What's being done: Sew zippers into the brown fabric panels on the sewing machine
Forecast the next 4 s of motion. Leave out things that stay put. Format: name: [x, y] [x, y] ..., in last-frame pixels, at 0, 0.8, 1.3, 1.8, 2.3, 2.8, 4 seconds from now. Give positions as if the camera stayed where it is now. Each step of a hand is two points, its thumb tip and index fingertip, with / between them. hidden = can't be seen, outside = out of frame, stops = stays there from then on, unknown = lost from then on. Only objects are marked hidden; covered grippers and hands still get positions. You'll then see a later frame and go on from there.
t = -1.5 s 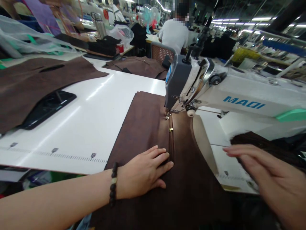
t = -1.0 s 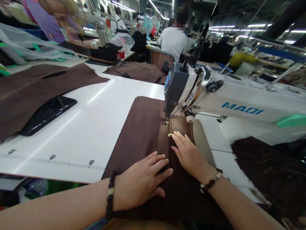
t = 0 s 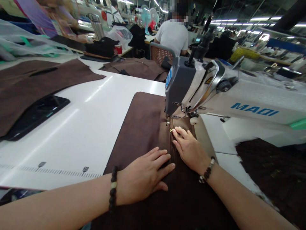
brown fabric panel with zipper: [171, 160] [169, 144] [168, 138] [167, 134] [167, 134] [167, 134] [167, 131]
left hand: [170, 189]/[175, 166] [168, 161]/[173, 146] [166, 154]/[171, 140] [167, 153]/[168, 142] [169, 157]/[170, 143] [168, 157]/[171, 142] [168, 154]/[171, 139]
right hand: [175, 140]/[172, 130] [173, 127]/[170, 122] [173, 124]/[172, 128] [174, 123]/[171, 126] [171, 126]/[171, 127] [172, 125]/[170, 127] [170, 131]/[172, 131]

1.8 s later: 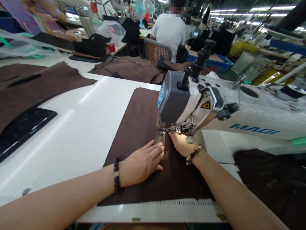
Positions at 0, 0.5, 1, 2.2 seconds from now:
right hand: [171, 133]/[168, 135] [168, 135]/[168, 135] [168, 135]/[167, 136] [166, 141]/[168, 140]

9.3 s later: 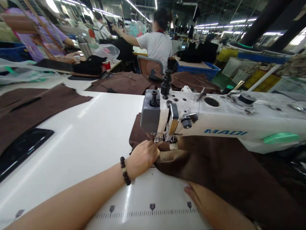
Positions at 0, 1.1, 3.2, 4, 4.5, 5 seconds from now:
brown fabric panel with zipper: [203, 160] [190, 155] [189, 152] stops
left hand: [159, 152]/[156, 157] [160, 165]/[155, 147] stops

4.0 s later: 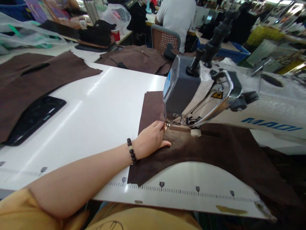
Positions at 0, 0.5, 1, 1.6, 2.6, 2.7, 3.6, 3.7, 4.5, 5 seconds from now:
brown fabric panel with zipper: [205, 141] [204, 142] [203, 142] [202, 141] [202, 144] [201, 158] [177, 163] [177, 163] [181, 175] [181, 191]
left hand: [171, 146]/[165, 129] [171, 146]/[166, 128] [171, 146]/[165, 129] [171, 144]/[165, 127] [167, 138]/[166, 127] [165, 137]/[164, 131] [167, 146]/[169, 135] [167, 146]/[170, 134] [148, 209]/[164, 189] outside/[146, 214]

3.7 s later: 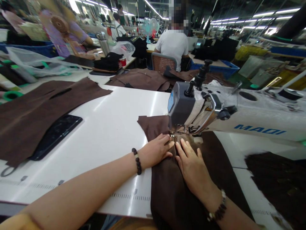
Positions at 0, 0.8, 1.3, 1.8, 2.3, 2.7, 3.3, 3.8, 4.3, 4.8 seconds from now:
brown fabric panel with zipper: [185, 172] [190, 183] [191, 198] [193, 207] [214, 203] [216, 196] [214, 202] [198, 190] [185, 209] [185, 198]
left hand: [174, 156]/[175, 145] [161, 222]/[175, 199] outside/[162, 219] outside [179, 226]/[183, 218] outside/[181, 229] outside [181, 229]/[174, 228] [182, 205]/[178, 198] outside/[176, 204]
right hand: [178, 156]/[175, 144] [186, 159]/[177, 159] [179, 167]/[176, 165] outside/[182, 208] outside/[200, 215] outside/[207, 216] outside/[202, 226] outside/[191, 229] outside outside

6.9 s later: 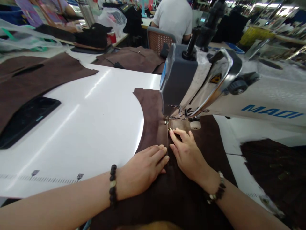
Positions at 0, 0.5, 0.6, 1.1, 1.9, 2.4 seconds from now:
brown fabric panel with zipper: [176, 157] [173, 147] [173, 145] [173, 142] [171, 125] [170, 124]
left hand: [166, 171]/[170, 158] [166, 154]/[169, 145] [166, 151]/[169, 144] [164, 162]/[168, 148] [165, 140]/[168, 130] [165, 136]/[166, 128]
right hand: [173, 144]/[169, 132] [171, 129]/[168, 122] [171, 128]/[169, 122] [175, 148]/[171, 133] [173, 130]/[170, 127] [176, 130]/[172, 130]

